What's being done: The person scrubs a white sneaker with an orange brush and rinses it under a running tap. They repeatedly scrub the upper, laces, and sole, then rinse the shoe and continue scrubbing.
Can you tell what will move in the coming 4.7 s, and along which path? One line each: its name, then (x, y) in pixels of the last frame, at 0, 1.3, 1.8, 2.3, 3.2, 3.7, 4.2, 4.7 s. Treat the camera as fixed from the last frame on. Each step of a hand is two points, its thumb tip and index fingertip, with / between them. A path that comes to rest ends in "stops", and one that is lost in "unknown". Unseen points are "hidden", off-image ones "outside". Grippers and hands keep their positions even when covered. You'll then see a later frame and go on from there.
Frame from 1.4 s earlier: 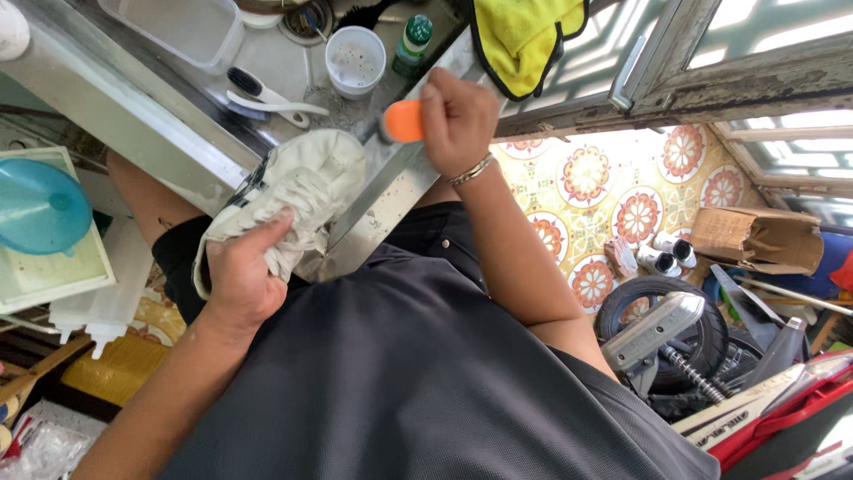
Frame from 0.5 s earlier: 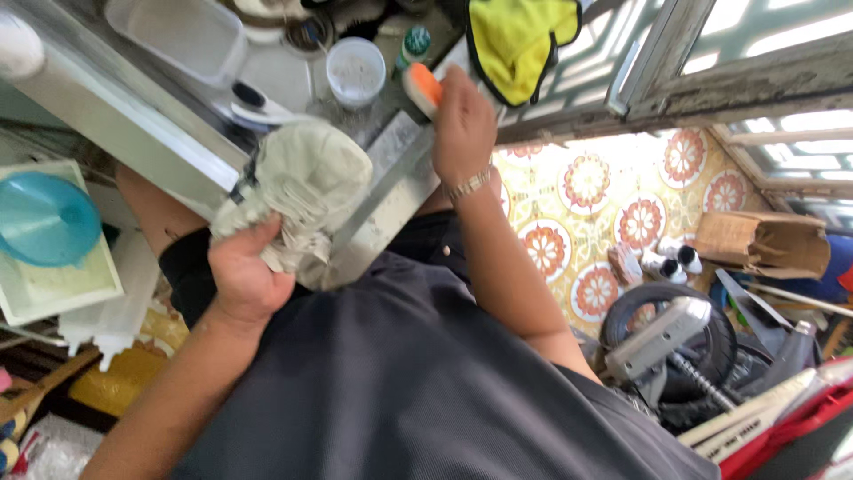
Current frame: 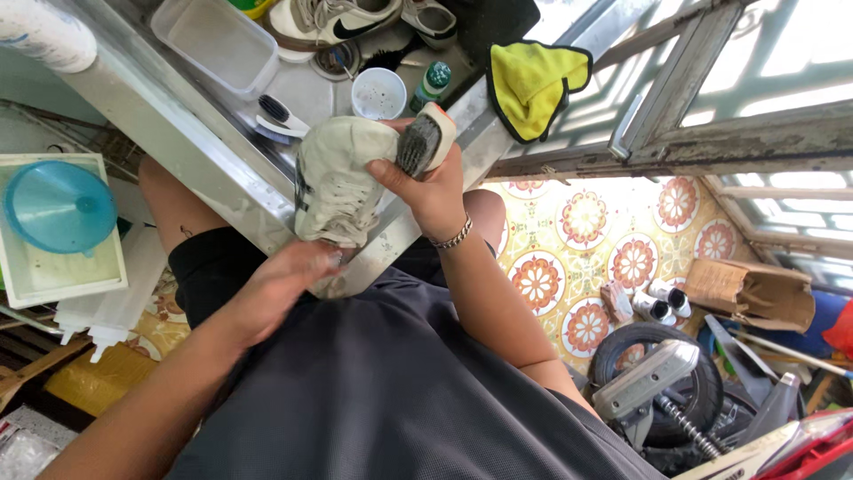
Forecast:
white sneaker with black stripes: (340, 184) (353, 203) (351, 212) (342, 227) (307, 227) (249, 240) (266, 260) (263, 241)
orange scrub brush: (425, 143) (400, 145) (391, 157) (346, 194) (328, 195) (272, 263) (313, 223) (278, 275)
left hand: (323, 257)/(341, 241) (393, 179)/(362, 135) (387, 193)/(366, 150) (370, 197)/(352, 156) (326, 209)/(310, 166) (278, 265)/(271, 198) (272, 258)/(260, 199) (276, 277)/(260, 189)
right hand: (368, 171)/(378, 133) (415, 98)/(420, 121) (405, 112)/(416, 128) (370, 132)/(386, 147) (343, 142)/(362, 161) (293, 211)/(300, 213) (321, 185)/(329, 200) (296, 222)/(314, 232)

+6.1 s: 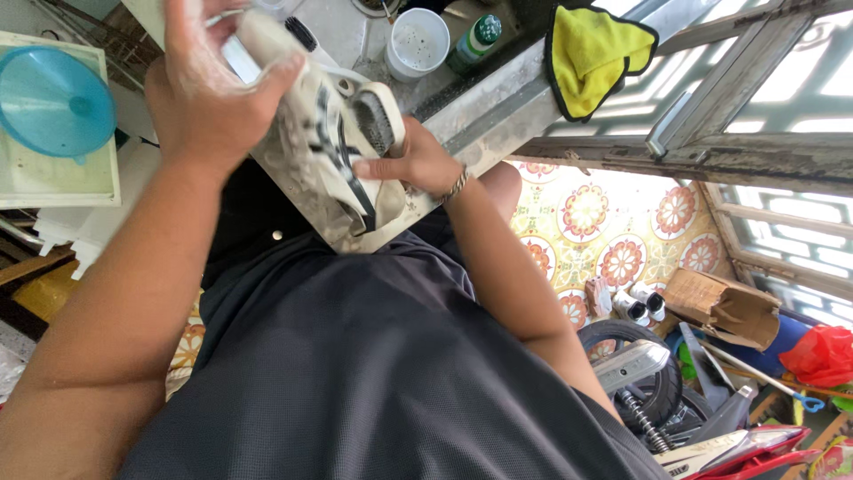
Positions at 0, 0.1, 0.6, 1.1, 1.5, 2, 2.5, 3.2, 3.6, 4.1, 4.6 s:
white sneaker with black stripes: (320, 133) (335, 118) (348, 129) (338, 132) (341, 134) (343, 130) (349, 124) (349, 127) (353, 128) (370, 115) (362, 111)
orange scrub brush: (378, 120) (394, 117) (420, 126) (387, 129) (392, 121) (405, 115) (364, 149) (368, 152) (392, 146) (485, 123) (390, 193)
left hand: (279, 58)/(245, 28) (267, 59)/(219, 51) (345, 175)/(348, 129) (336, 202)/(340, 112) (335, 199)/(341, 110) (335, 201)/(341, 111) (340, 201)/(341, 106) (346, 219)/(346, 110) (341, 231)/(338, 126) (349, 215)/(346, 134) (385, 203)/(373, 139)
right hand: (357, 167)/(349, 130) (360, 152)/(362, 138) (428, 134)/(428, 117) (389, 151)/(386, 105) (396, 146)/(386, 109) (411, 129)/(410, 87) (380, 159)/(378, 121) (372, 171)/(371, 128) (384, 162)/(396, 116) (477, 133)/(490, 107) (415, 164)/(419, 158)

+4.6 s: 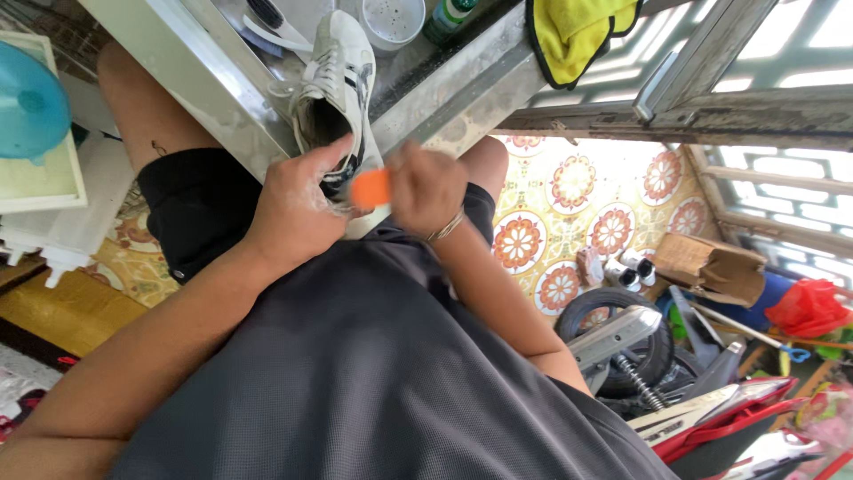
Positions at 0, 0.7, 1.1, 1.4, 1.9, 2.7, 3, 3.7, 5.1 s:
white sneaker with black stripes: (336, 107) (340, 107) (340, 101) (349, 104) (345, 98) (338, 84) (343, 86) (341, 94) (343, 111)
orange scrub brush: (372, 189) (404, 159) (373, 198) (392, 181) (422, 151) (417, 152) (399, 149) (367, 182) (367, 199)
left hand: (368, 200)/(351, 135) (383, 208)/(350, 182) (384, 204)/(359, 166) (401, 186)/(378, 172) (396, 173)/(407, 118) (363, 185)/(375, 129) (384, 191)/(358, 165) (377, 198)/(352, 182) (371, 200)/(360, 178)
right hand: (395, 158)/(399, 151) (425, 130)/(429, 142) (400, 173)/(406, 171) (426, 158)/(427, 159) (458, 124)/(463, 148) (443, 125)/(443, 133) (420, 128)/(422, 134) (395, 155)/(398, 156) (397, 169)/(396, 166)

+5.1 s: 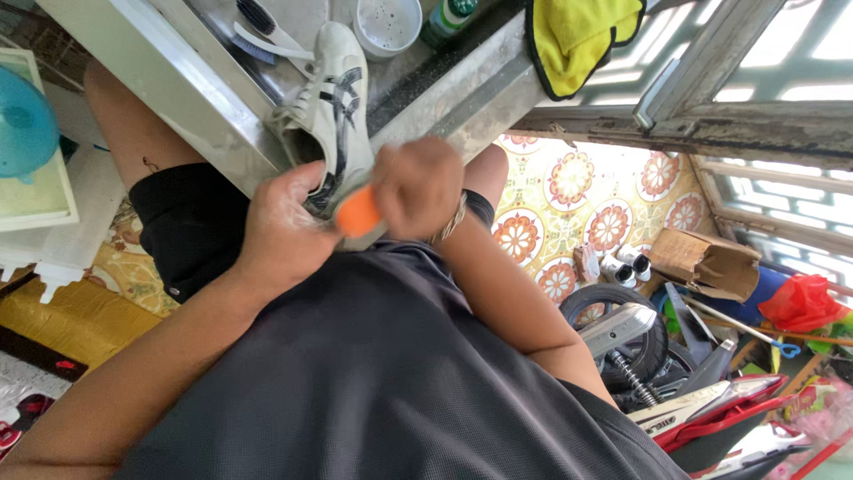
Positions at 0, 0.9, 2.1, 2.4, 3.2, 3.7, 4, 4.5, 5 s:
white sneaker with black stripes: (333, 123) (345, 127) (368, 128) (372, 134) (356, 130) (342, 119) (313, 65) outside (288, 88)
orange scrub brush: (360, 211) (401, 137) (403, 193) (433, 172) (377, 189) (360, 176) outside outside (430, 17)
left hand: (363, 212)/(352, 190) (346, 143)/(351, 120) (395, 182)/(386, 188) (392, 177)/(378, 188) (345, 158)/(348, 146) (314, 130)/(329, 117) (273, 119)/(281, 91) (309, 70)/(267, 13) (291, 24)/(284, 42)
right hand: (389, 179)/(388, 177) (430, 111)/(437, 125) (466, 136)/(472, 138) (473, 124)/(480, 128) (441, 134)/(440, 139) (408, 124)/(416, 130) outside (379, 54)/(371, 45) (432, 52)/outside

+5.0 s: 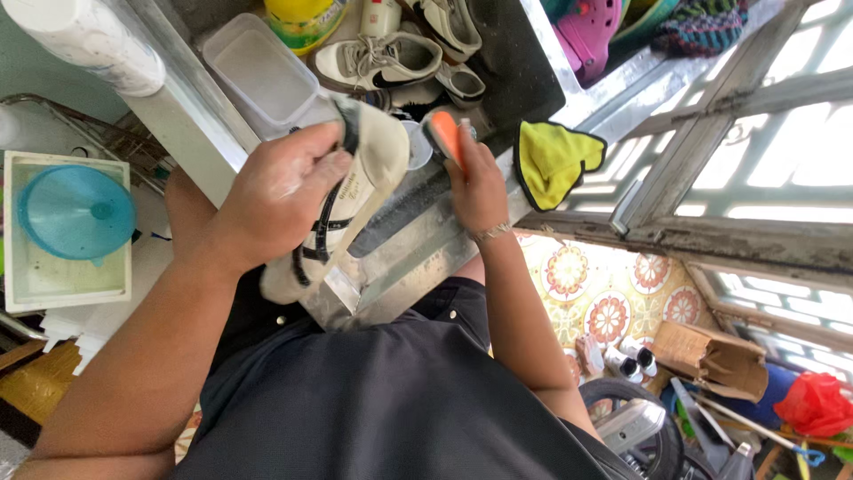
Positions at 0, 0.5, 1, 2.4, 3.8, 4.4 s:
white sneaker with black stripes: (340, 200) (358, 277) (355, 285) (347, 292) (356, 284) (358, 280)
orange scrub brush: (446, 137) (436, 231) (422, 247) (397, 272) (430, 246) (431, 234)
left hand: (349, 159)/(340, 167) (411, 222)/(397, 232) (410, 226)/(406, 234) (409, 231)/(402, 239) (403, 227)/(397, 241) (406, 222)/(401, 237)
right hand: (448, 162)/(459, 119) (448, 214)/(459, 222) (434, 226)/(439, 228) (422, 240)/(422, 237) (442, 224)/(444, 229) (441, 216)/(450, 228)

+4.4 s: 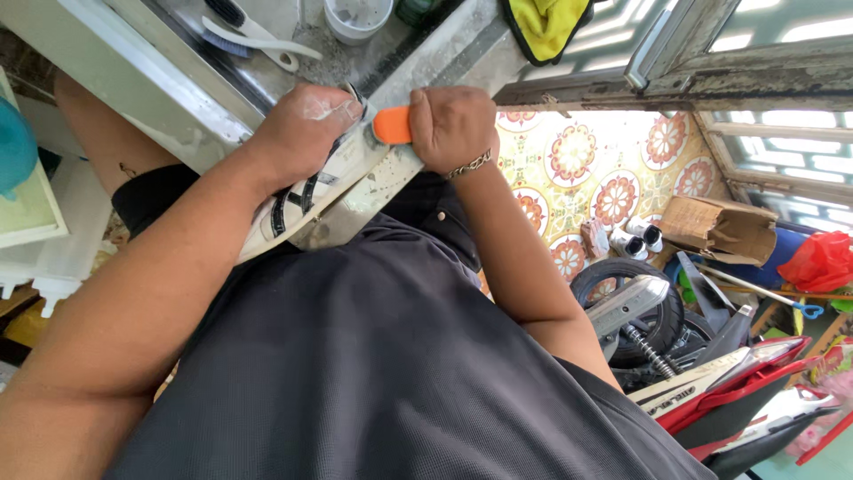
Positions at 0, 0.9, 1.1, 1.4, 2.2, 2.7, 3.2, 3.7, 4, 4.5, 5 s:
white sneaker with black stripes: (313, 189) (319, 186) (349, 138) (338, 70) (338, 136) (318, 122) (317, 120) (322, 123) (318, 127) (298, 100) (275, 108)
orange scrub brush: (393, 125) (406, 110) (472, 78) (452, 121) (405, 140) (350, 191) (368, 174) (389, 152) (376, 159) (447, 84) (381, 108)
left hand: (359, 112)/(357, 132) (360, 124)/(355, 140) (372, 169)/(358, 128) (407, 93)/(386, 63) (378, 195)/(351, 152) (376, 192)/(348, 152) (376, 203)/(348, 168) (378, 211)/(345, 174) (370, 209)/(334, 174) (311, 244)/(295, 207) (321, 211)/(301, 170)
right hand: (401, 99)/(415, 116) (425, 89)/(433, 94) (491, 71)/(493, 75) (458, 128)/(463, 102) (432, 103)/(434, 139) (394, 133)/(399, 146) (391, 144)/(397, 155) (403, 129)/(409, 145) (388, 131)/(399, 146) (491, 73)/(432, 111) (416, 99)/(390, 107)

